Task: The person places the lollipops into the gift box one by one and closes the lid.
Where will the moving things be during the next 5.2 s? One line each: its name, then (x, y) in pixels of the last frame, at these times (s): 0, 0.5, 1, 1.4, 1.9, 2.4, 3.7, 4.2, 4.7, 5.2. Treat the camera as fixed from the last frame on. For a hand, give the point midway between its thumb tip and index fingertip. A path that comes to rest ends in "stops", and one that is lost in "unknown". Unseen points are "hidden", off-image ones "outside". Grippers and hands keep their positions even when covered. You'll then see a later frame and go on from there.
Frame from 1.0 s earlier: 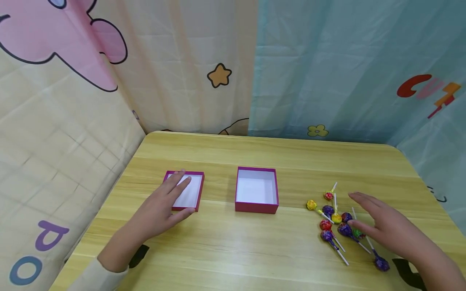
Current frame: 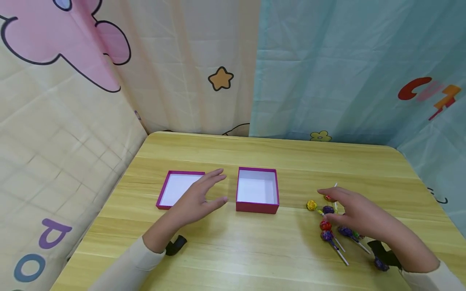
yellow lollipop: (312, 205) (312, 205) (312, 205) (312, 205) (312, 205) (311, 206) (309, 208) (309, 208) (305, 200) (300, 184)
left hand: (226, 189) (242, 186) stops
right hand: (320, 207) (309, 208) (308, 206) (308, 203) (309, 203) (309, 207) (308, 209) (307, 209) (305, 200) (299, 186)

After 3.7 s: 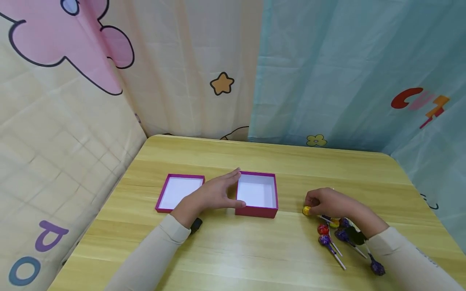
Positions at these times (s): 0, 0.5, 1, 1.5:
yellow lollipop: (307, 211) (307, 211) (303, 203) (298, 188)
right hand: (306, 212) (305, 212) (304, 203) (298, 189)

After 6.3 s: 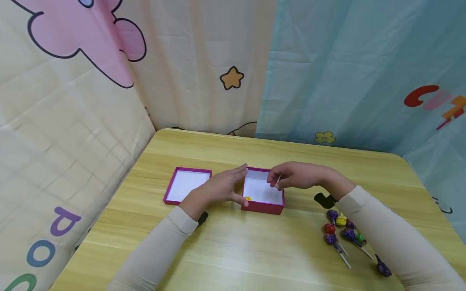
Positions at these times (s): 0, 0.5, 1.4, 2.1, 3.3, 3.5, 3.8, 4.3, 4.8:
red lollipop: (333, 200) (333, 200) (333, 200) (331, 198) (310, 181) (300, 179) (286, 178) (268, 176) (255, 177)
right hand: (271, 188) (296, 189) (328, 196) (331, 201) (310, 184) (299, 182) (286, 180) (268, 178) (255, 180)

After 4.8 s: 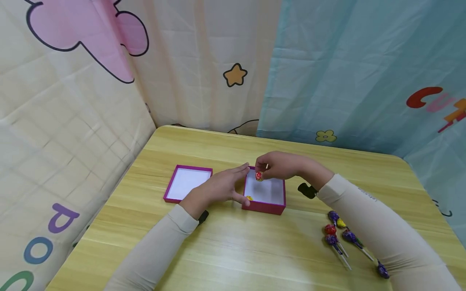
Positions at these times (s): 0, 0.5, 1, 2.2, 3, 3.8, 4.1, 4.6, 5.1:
red lollipop: (259, 175) (254, 182) (251, 188) (247, 192) stops
right hand: (259, 179) (254, 185) (250, 190) (250, 194) (251, 193) (266, 183) (280, 184) (308, 188) (324, 198)

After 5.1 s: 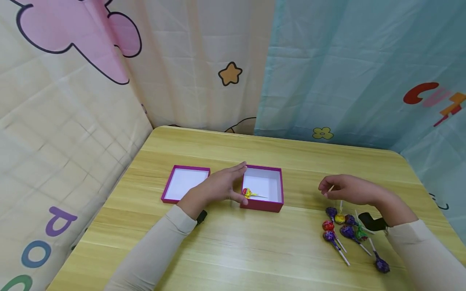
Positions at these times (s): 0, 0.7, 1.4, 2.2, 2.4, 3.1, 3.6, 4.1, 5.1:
yellow and red lollipop: (340, 218) (340, 218) (340, 218) (339, 216) (338, 214) (337, 207) (333, 197) (319, 181) (283, 169)
right hand: (321, 195) (338, 209) (337, 216) (336, 218) (335, 216) (334, 211) (333, 196) (318, 182) (281, 169)

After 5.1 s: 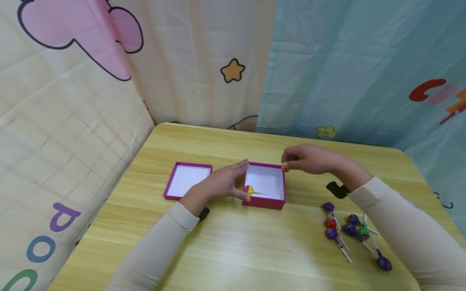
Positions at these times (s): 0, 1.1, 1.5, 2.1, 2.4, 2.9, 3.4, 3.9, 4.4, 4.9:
yellow and red lollipop: (285, 167) (253, 177) (251, 181) stops
right hand: (284, 167) (251, 178) (249, 179) (249, 180) (250, 180) (252, 180) (250, 182) (249, 182) (248, 183) (250, 180)

